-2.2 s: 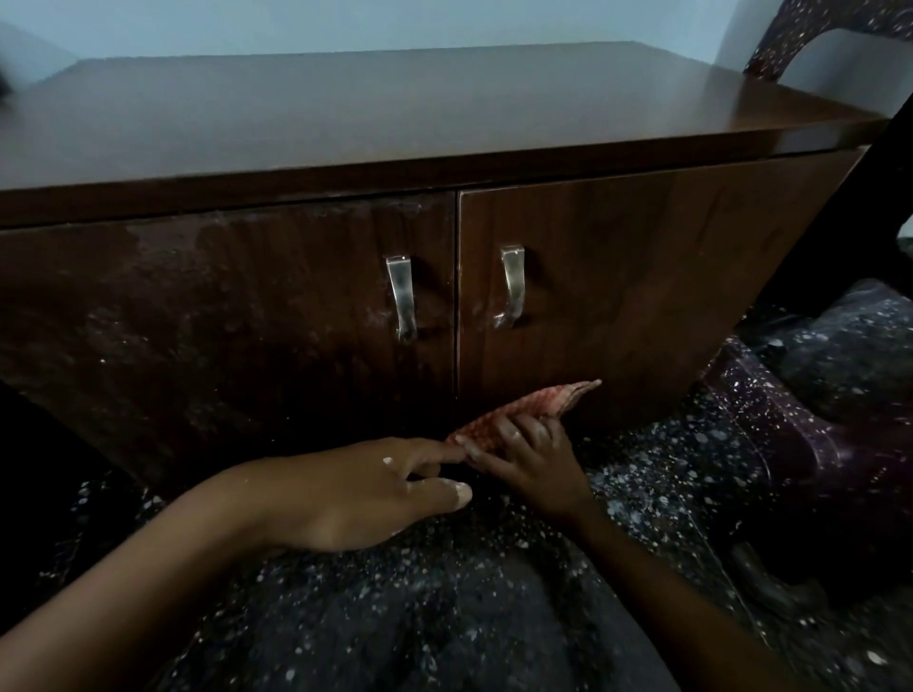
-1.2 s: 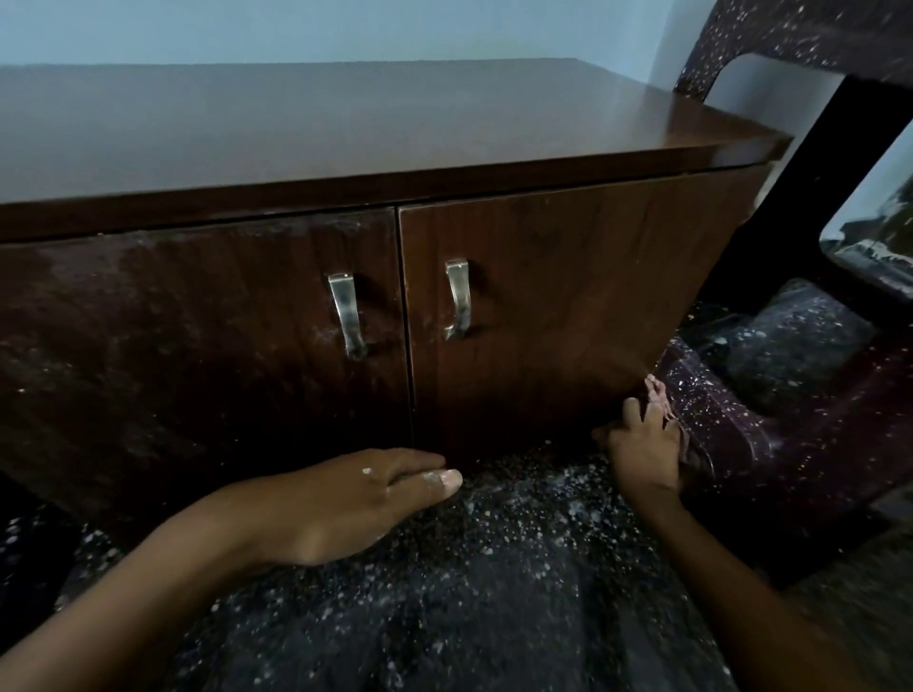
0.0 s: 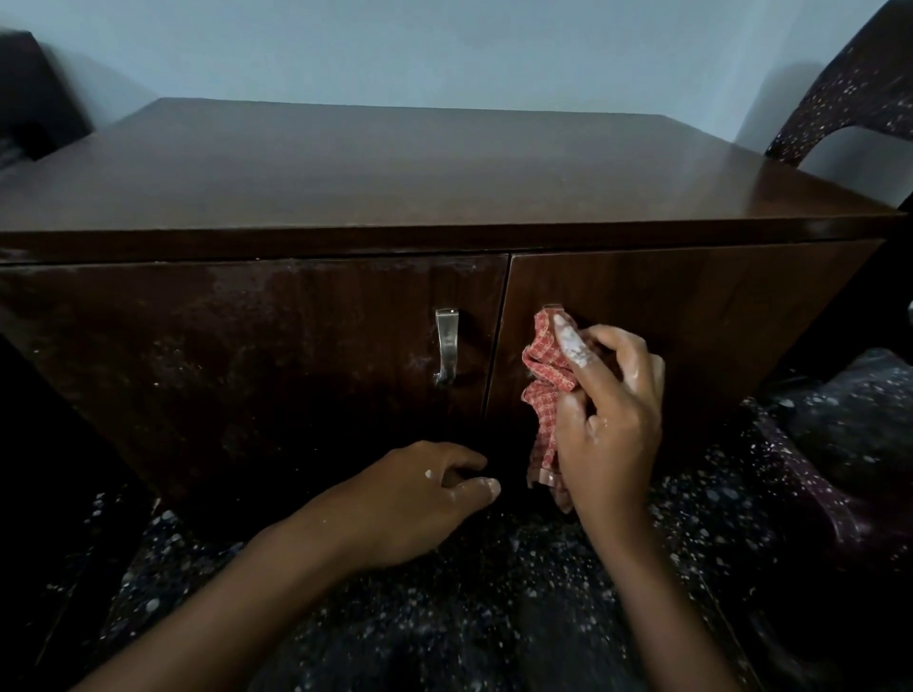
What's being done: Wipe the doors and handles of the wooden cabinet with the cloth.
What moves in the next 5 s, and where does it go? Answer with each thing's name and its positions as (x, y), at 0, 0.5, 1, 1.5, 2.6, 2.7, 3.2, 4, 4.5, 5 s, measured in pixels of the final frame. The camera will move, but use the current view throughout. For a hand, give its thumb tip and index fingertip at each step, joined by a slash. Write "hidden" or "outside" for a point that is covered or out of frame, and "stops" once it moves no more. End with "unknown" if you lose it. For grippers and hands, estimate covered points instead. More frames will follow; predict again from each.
red checkered cloth: (548, 385) (537, 405) (530, 407) (634, 389) (566, 375) (563, 380) (583, 398) (493, 418) (473, 401) (557, 448)
left hand: (506, 472)/(494, 444) (489, 477)/(483, 450) (500, 474)/(493, 448) (508, 476)/(503, 447) (561, 485)/(549, 458) (569, 487)/(557, 460) (571, 489)/(563, 469) (466, 462)/(462, 456) (440, 469)/(434, 473) (451, 481)/(440, 452)
right hand: (589, 384)/(563, 319) (568, 407)/(554, 363) (553, 406)/(536, 378) (647, 412)/(663, 359) (591, 351)/(571, 345) (595, 348)/(572, 335) (616, 389)/(600, 356) (520, 411)/(522, 376) (511, 394)/(531, 356) (592, 442)/(593, 404)

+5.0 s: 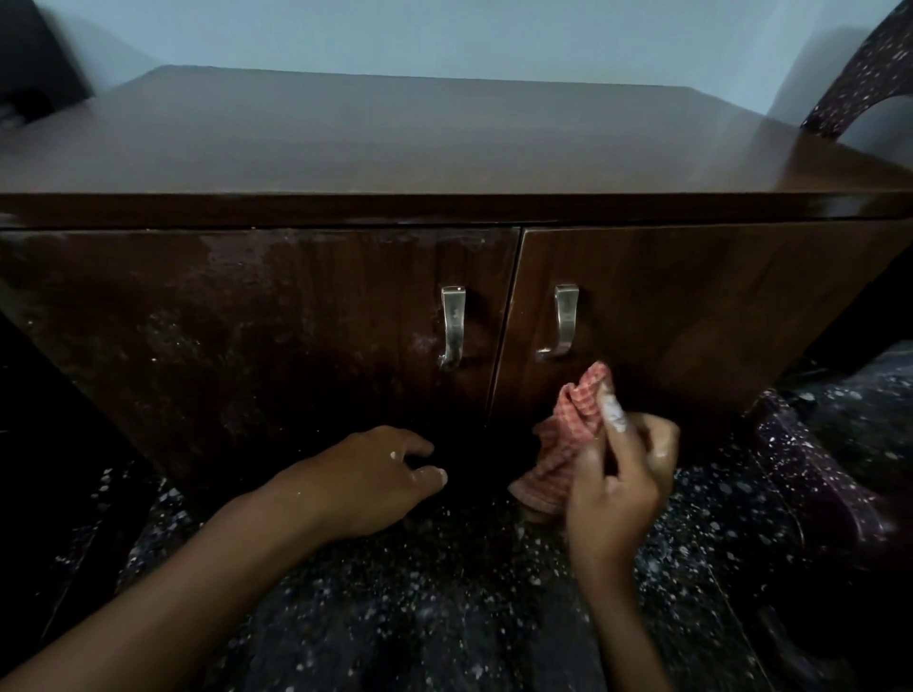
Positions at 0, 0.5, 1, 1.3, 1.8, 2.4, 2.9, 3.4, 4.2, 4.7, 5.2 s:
red checkered cloth: (566, 435) (532, 419) (520, 465) (587, 483) (699, 490) (572, 484) (419, 424) (380, 417) (376, 399) (324, 447) (321, 320)
left hand: (455, 466)/(444, 436) (479, 489)/(464, 455) (495, 507)/(479, 467) (507, 515)/(491, 476) (535, 502)/(520, 467) (580, 420)/(559, 411) (408, 345)/(379, 370) (354, 349)/(356, 318) (367, 401)/(400, 428) (318, 391)/(363, 433) (231, 324)/(279, 309)
right hand: (603, 430)/(606, 391) (564, 425)/(547, 379) (513, 483)/(494, 458) (586, 506)/(569, 482) (685, 525)/(707, 491) (595, 460)/(552, 400) (467, 378)/(457, 365) (404, 362)/(388, 341) (376, 266)/(360, 246) (277, 544)/(361, 403) (294, 412)/(297, 347)

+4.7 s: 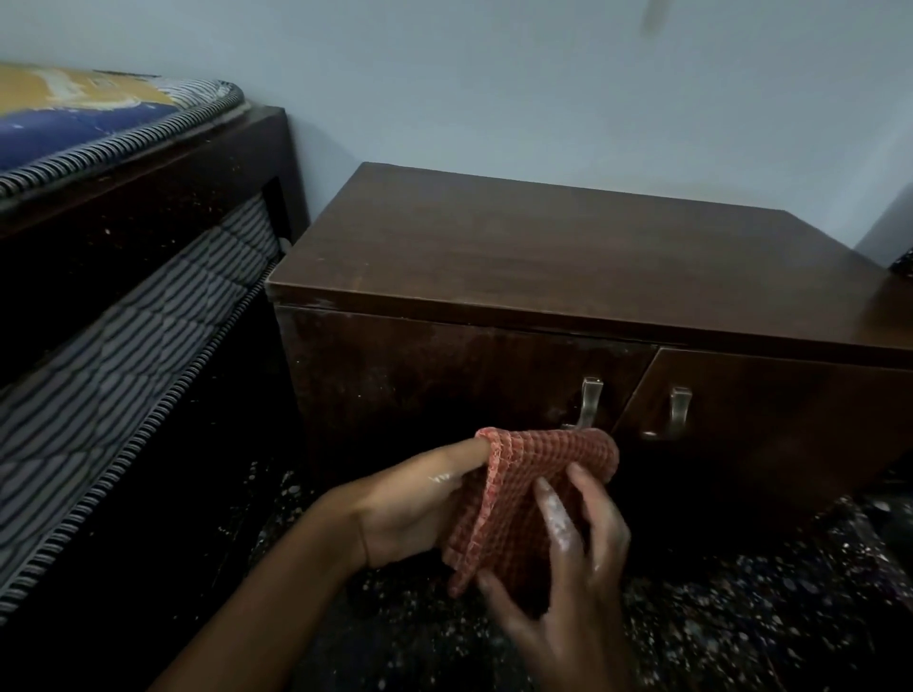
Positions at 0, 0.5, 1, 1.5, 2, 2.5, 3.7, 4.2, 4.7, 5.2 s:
red checkered cloth: (521, 492) (493, 389) (450, 365) (383, 335) (398, 331) (544, 354) (375, 414) (416, 439) (424, 488) (355, 491)
left hand: (531, 456)/(559, 490) (439, 386)/(466, 377) (244, 375)/(253, 326) (174, 386)/(179, 335) (223, 373)/(230, 337) (270, 372)/(271, 333) (201, 398)/(232, 370) (196, 402)/(225, 376) (261, 449)/(290, 410) (273, 440)/(289, 414)
right hand: (481, 554)/(533, 462) (454, 452)/(465, 403) (366, 403)/(457, 340) (284, 370)/(305, 304) (330, 369)/(331, 303) (443, 363)/(511, 307) (330, 465)/(287, 431) (377, 486)/(341, 450) (415, 537)/(368, 503) (358, 537)/(321, 524)

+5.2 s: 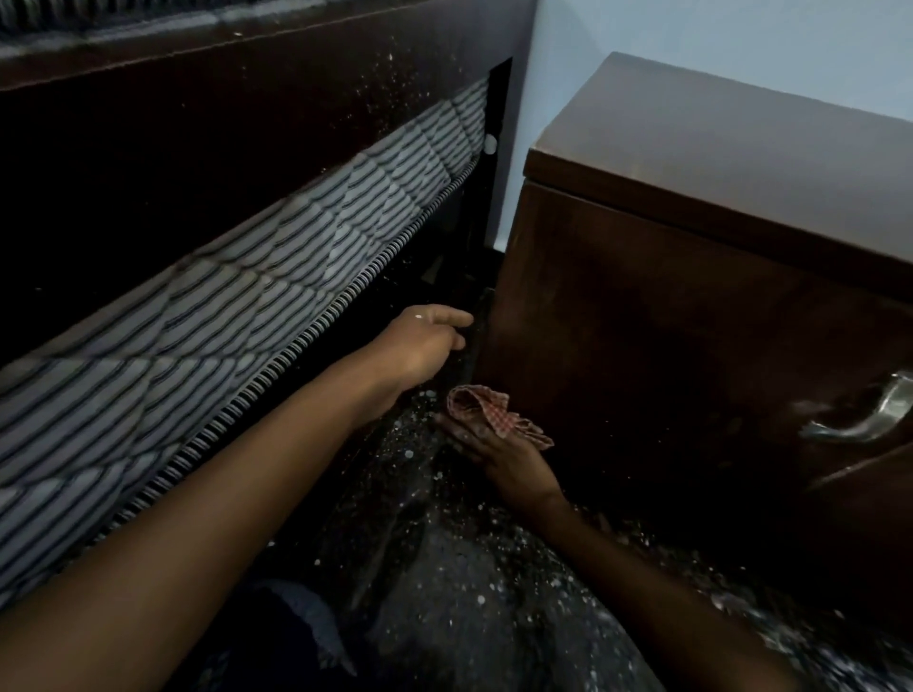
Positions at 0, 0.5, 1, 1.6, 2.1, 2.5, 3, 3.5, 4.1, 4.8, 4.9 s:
red checkered cloth: (492, 415) (558, 446) (635, 385) (696, 456) (604, 477) (689, 491) (736, 539) (885, 533) outside outside outside
left hand: (462, 335)/(476, 315) (505, 373)/(517, 394) (548, 507)/(532, 535) (524, 479)/(515, 496) (555, 489)/(543, 490) (583, 502)/(571, 500) (628, 519)/(612, 514) (642, 521)/(622, 521) (675, 499)/(666, 511) (675, 525)/(668, 533) (663, 514)/(657, 523)
right hand: (487, 460)/(452, 435) (551, 485)/(512, 439) (601, 440)/(566, 393) (616, 469)/(625, 427) (603, 530)/(574, 507) (674, 548)/(635, 494) (704, 571)/(682, 515) outside outside outside outside

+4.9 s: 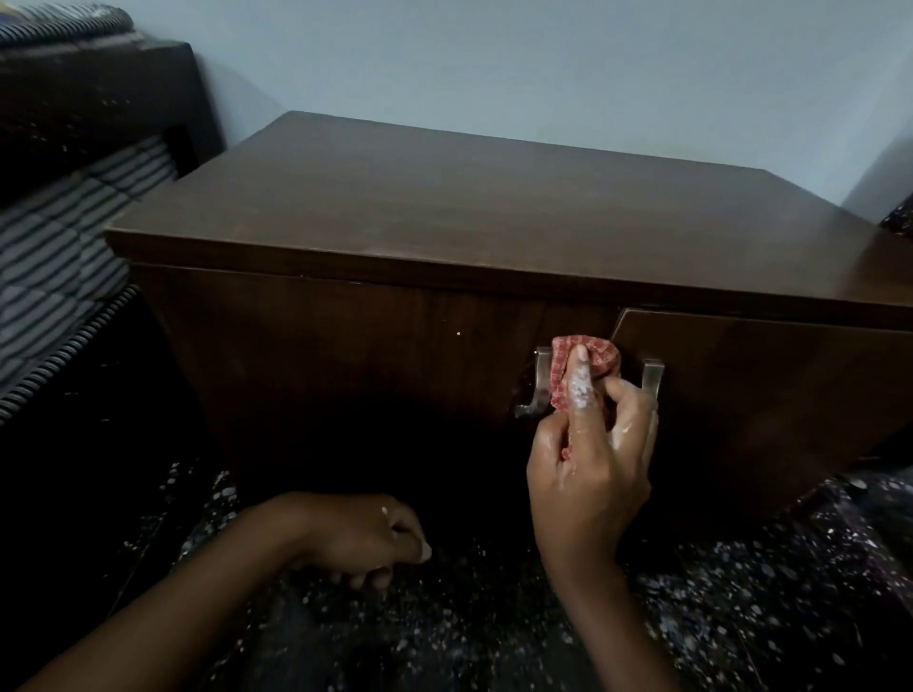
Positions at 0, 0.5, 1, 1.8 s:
red checkered cloth: (582, 368) (578, 395) (560, 444) (445, 533)
left hand: (434, 543)/(435, 552) (425, 542)/(430, 552) (428, 544)/(437, 552) (375, 483)/(370, 518)
right hand: (580, 405)/(580, 354) (561, 435)/(561, 380) (539, 469)/(544, 441) (467, 545)/(457, 481)

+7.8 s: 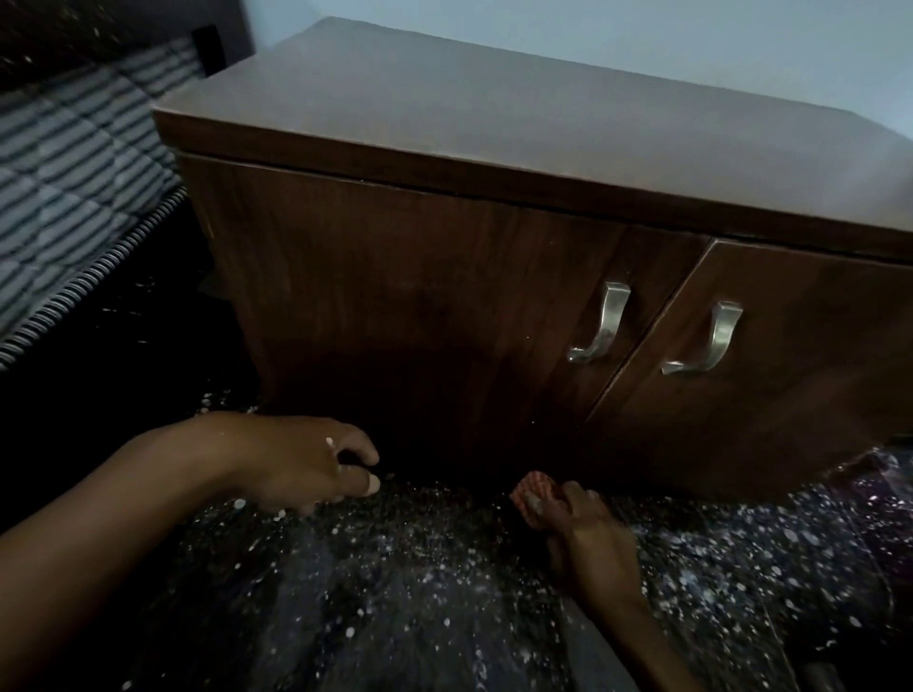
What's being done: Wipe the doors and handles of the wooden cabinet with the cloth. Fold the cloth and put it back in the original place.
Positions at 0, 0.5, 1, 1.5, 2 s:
red checkered cloth: hidden (529, 376) (546, 482) (614, 523) (705, 483)
left hand: (379, 454)/(390, 434) (378, 466)/(383, 447) (381, 476)/(388, 458) (536, 475)/(526, 466) (728, 483)/(716, 451)

